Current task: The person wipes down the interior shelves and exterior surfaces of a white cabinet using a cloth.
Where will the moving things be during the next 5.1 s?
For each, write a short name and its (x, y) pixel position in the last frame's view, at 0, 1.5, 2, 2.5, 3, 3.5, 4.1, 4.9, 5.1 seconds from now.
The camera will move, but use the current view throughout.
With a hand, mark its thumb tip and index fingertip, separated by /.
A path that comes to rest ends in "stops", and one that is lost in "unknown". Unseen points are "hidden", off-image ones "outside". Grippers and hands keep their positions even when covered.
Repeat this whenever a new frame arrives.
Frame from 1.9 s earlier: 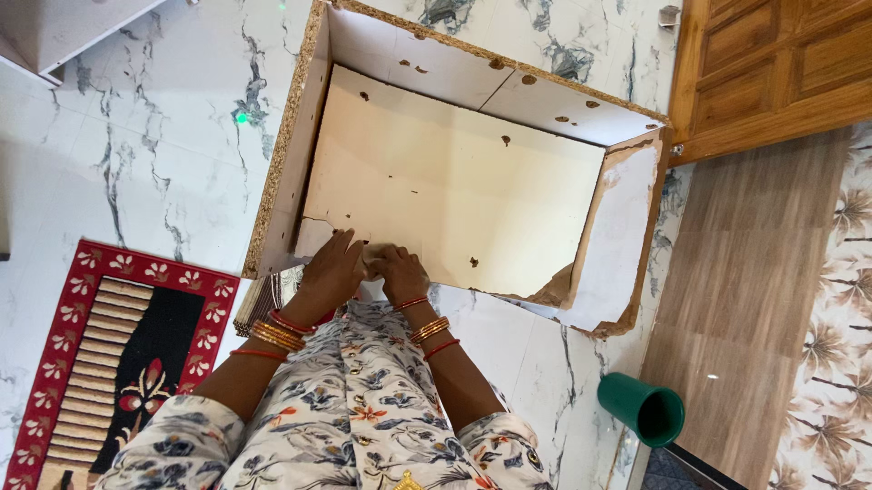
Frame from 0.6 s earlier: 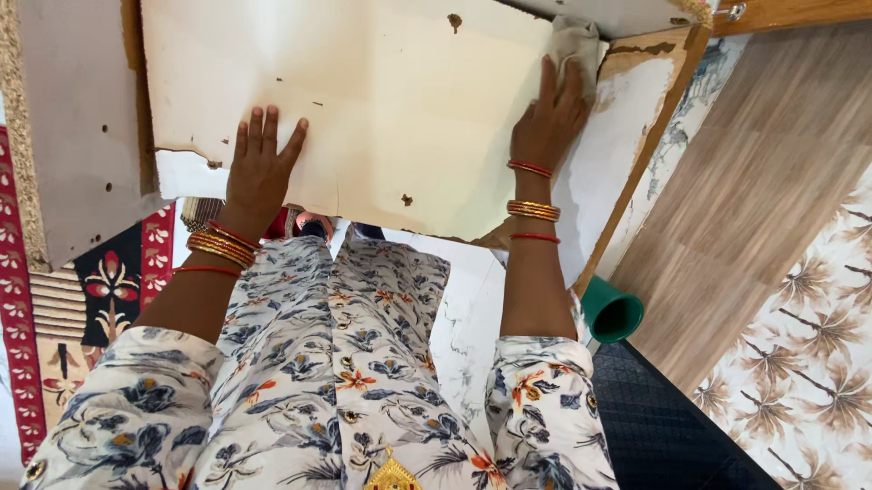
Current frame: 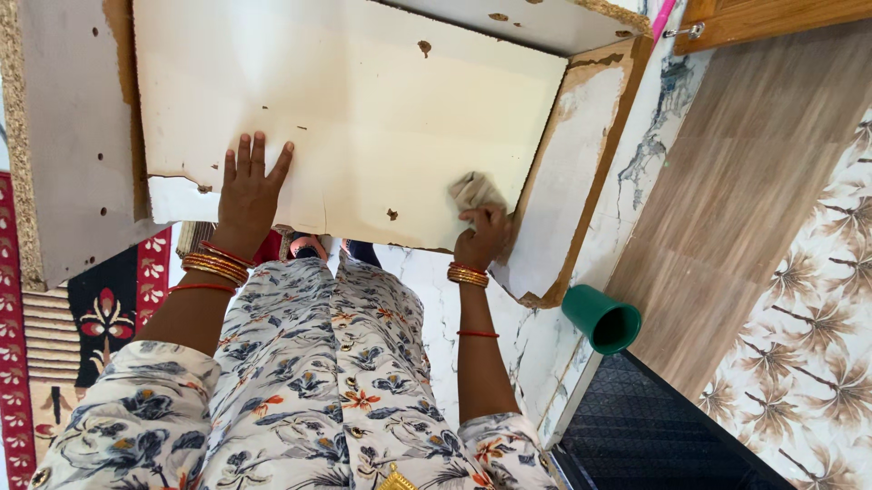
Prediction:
small beige cleaning cloth: (476, 193) (526, 115) (344, 103) (473, 118) (331, 209) (394, 80) (171, 15) (327, 102) (271, 173)
left hand: (262, 179)/(288, 143) (242, 179)/(256, 135) (249, 173)/(258, 133) (249, 179)/(258, 133) (244, 181)/(249, 134) (206, 217)/(196, 157) (214, 226)/(200, 169) (188, 272)/(188, 270) (202, 285)/(202, 281)
right hand: (474, 232)/(464, 219) (515, 143)/(542, 107) (363, 148)/(330, 114) (479, 163)/(474, 120) (347, 243)/(324, 217) (370, 99)/(396, 65) (213, 67)/(158, 23) (332, 142)/(322, 108) (303, 193)/(273, 172)

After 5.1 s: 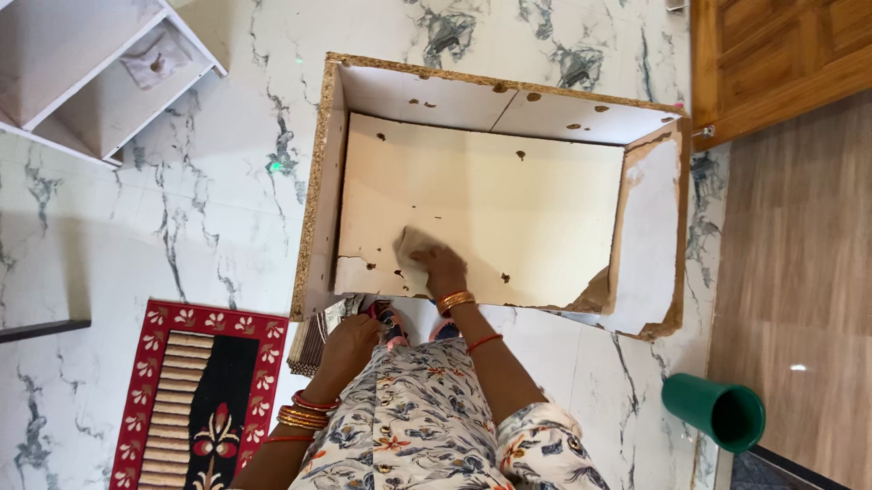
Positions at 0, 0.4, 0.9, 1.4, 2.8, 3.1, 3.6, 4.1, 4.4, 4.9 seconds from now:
small beige cleaning cloth: (414, 255) (453, 303) (527, 374) (627, 465) (816, 270) (862, 184) (826, 5) outside outside outside
left hand: (378, 334)/(377, 331) (400, 334)/(399, 330) (434, 356)/(432, 350) (622, 455)/(598, 447) (839, 248)/(828, 244) (860, 159)/(849, 157) (803, 11)/(796, 9) outside outside outside
right hand: (436, 268)/(417, 254) (471, 311)/(466, 292) (547, 365)/(542, 364) outside/(641, 479) (845, 291)/(838, 277) outside (854, 5)/outside outside outside outside

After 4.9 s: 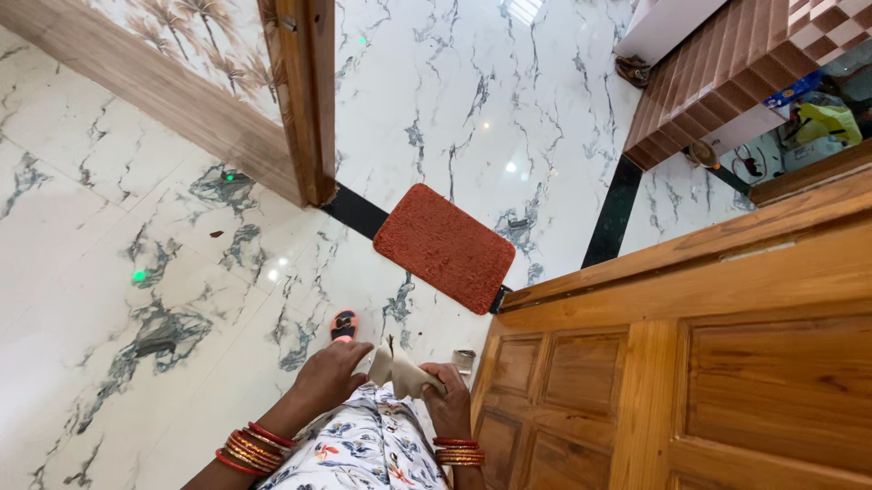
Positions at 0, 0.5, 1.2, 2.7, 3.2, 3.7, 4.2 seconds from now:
small beige cleaning cloth: (399, 372) (465, 220) (463, 70) outside outside outside outside
left hand: (367, 380)/(370, 344) (446, 214)/(454, 174) (450, 61)/(456, 48) outside outside outside outside
right hand: (428, 385)/(424, 368) (483, 231)/(481, 221) (473, 74)/(468, 68) outside outside outside outside

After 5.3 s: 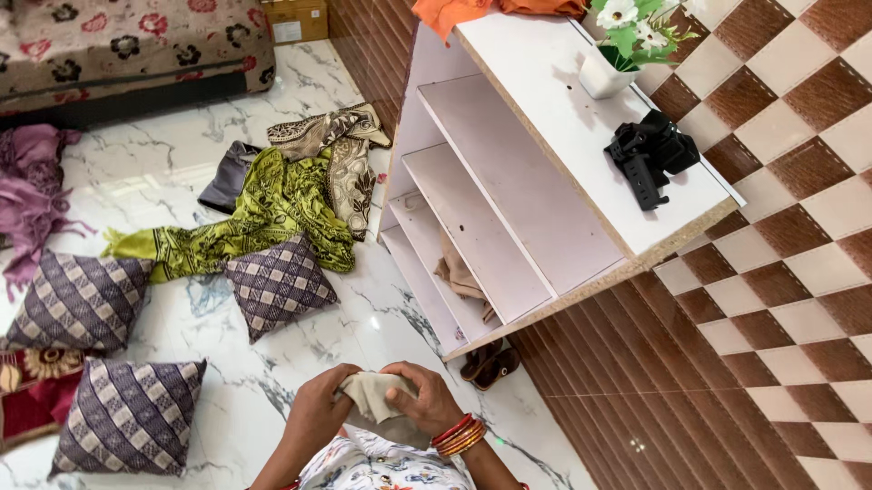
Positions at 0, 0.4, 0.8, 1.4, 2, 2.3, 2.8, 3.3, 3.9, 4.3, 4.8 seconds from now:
small beige cleaning cloth: (377, 403) (398, 299) (422, 202) (467, 186) (458, 187) (462, 175) (475, 199) (489, 157) outside outside outside
orange cloth: (477, 11) (477, 11) (477, 11) (477, 11) (501, 29) (521, 38) (537, 77) (469, 0) (365, 72) (326, 75) (339, 17)
left hand: (350, 394)/(359, 371) (387, 284)/(394, 271) (404, 195)/(411, 179) outside (511, 25)/(524, 36) (528, 65)/(548, 72) (535, 109)/(545, 117) (468, 12)/(470, 21) (333, 69)/(336, 81) (321, 49)/(330, 54) (336, 3)/(344, 12)
right hand: (383, 391)/(384, 376) (395, 291)/(393, 283) (425, 198)/(419, 183) (474, 186)/(485, 180) (462, 186)/(475, 188) (466, 174)/(478, 172) (479, 198)/(491, 197) (494, 164)/(508, 154) (471, 27)/outside outside (456, 16)/outside

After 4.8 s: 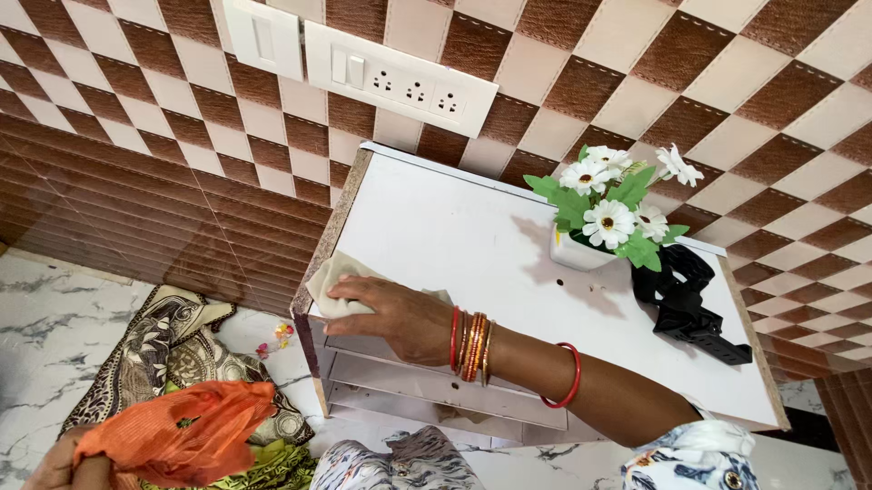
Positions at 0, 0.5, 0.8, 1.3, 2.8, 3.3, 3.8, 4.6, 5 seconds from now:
small beige cleaning cloth: (338, 287) (312, 256) (407, 171) (438, 266) (543, 315) (521, 273) (582, 207) (645, 364) (664, 386)
orange cloth: (184, 429) (219, 319) (341, 255) (338, 289) stops
white pot of artificial daisies: (599, 225) (599, 225) (599, 225) (599, 225) (493, 211) (436, 223) (469, 229) stops
left hand: (151, 410)/(169, 399) (140, 312)/(165, 304) (298, 214)/(314, 193) (397, 260)/(381, 202) (501, 240)/(486, 212) (446, 278)/(420, 244) (458, 296)/(430, 271) (574, 340)/(577, 330) (675, 339)/(700, 309)
right hand: (388, 320)/(332, 326) (352, 275)/(301, 279) (400, 181)/(394, 174) (468, 292)/(427, 269) (577, 352)/(542, 337) (548, 307)/(509, 297) (581, 221)/(580, 210) (683, 405)/(647, 383) (675, 403)/(651, 389)

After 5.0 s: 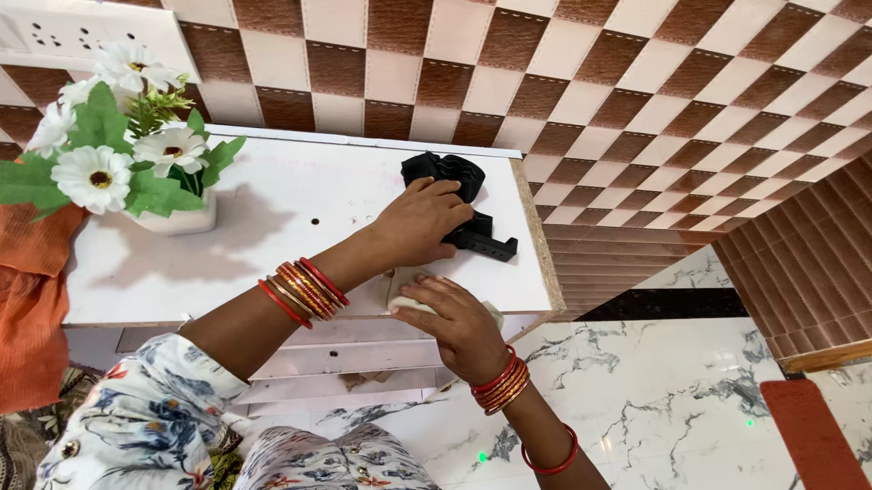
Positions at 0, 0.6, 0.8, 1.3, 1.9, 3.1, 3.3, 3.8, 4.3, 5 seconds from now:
small beige cleaning cloth: (416, 301) (444, 247) (466, 174) (388, 209) (498, 190) (152, 338) (55, 336) (392, 316) (443, 328) hidden
black head strap with phone mount: (451, 201) (319, 221) (302, 223) stops
left hand: (449, 251)/(465, 216) (329, 272)/(307, 237) (315, 297)/(289, 246) (354, 312)/(338, 274) (364, 316)/(335, 274) outside outside outside/(185, 484) (273, 322)/(241, 287) outside
right hand: (434, 315)/(396, 308) (465, 279)/(426, 259) (463, 183)/(470, 173) (418, 238)/(376, 224) (529, 224)/(488, 203) (206, 345)/(139, 343) (112, 357)/(44, 357) (408, 334)/(391, 329) (465, 359)/(438, 342) (447, 303)/(452, 294)

